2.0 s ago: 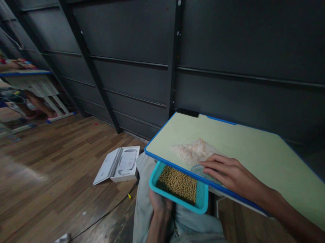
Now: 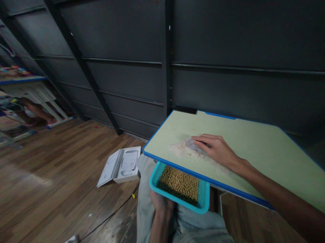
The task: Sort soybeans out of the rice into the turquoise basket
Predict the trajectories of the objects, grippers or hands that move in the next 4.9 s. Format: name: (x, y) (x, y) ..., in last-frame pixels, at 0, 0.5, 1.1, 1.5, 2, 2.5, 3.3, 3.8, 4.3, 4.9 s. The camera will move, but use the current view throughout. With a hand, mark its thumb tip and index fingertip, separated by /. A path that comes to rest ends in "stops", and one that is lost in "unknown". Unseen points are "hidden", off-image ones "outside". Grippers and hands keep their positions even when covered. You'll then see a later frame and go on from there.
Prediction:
clear plastic scraper: (196, 146) (192, 149) (190, 154) (189, 156) (188, 159) (187, 162) (202, 127) (195, 127) (199, 133) (195, 139)
right hand: (197, 144)/(190, 140) (194, 147)/(187, 143) (192, 152)/(185, 148) (190, 156)/(184, 151) (190, 158)/(183, 153) (189, 160)/(182, 156) (204, 123)/(201, 122) (192, 124)/(191, 124) (197, 129)/(195, 129) (196, 135)/(192, 135)

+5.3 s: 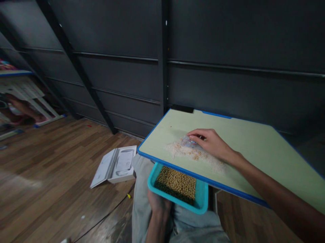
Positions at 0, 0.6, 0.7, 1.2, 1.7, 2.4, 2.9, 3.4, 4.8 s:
clear plastic scraper: (190, 142) (188, 147) (187, 148) (186, 148) (186, 149) (186, 153) (185, 155) (184, 157) (183, 159)
right hand: (191, 137)/(186, 138) (190, 146)/(183, 142) (190, 146)/(183, 143) (189, 146)/(182, 143) (189, 146)/(183, 143) (189, 148)/(183, 146) (188, 151)/(181, 149) (187, 153)/(180, 151) (185, 155)/(179, 153)

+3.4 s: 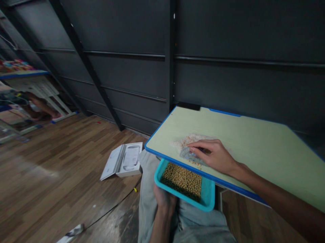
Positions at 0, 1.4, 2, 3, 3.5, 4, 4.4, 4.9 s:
right hand: (194, 150)/(187, 148) (192, 152)/(186, 150) (192, 152)/(185, 150) (192, 152)/(185, 149) (192, 153)/(184, 149) (191, 155)/(184, 150) stops

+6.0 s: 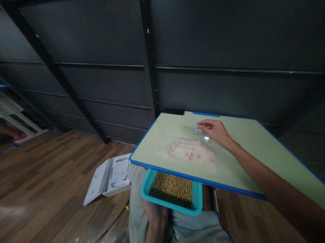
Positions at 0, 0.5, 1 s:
clear plastic scraper: (201, 132) (193, 137) (188, 140)
right hand: (199, 127)/(197, 125) (193, 133)/(189, 133) (189, 137)/(185, 136)

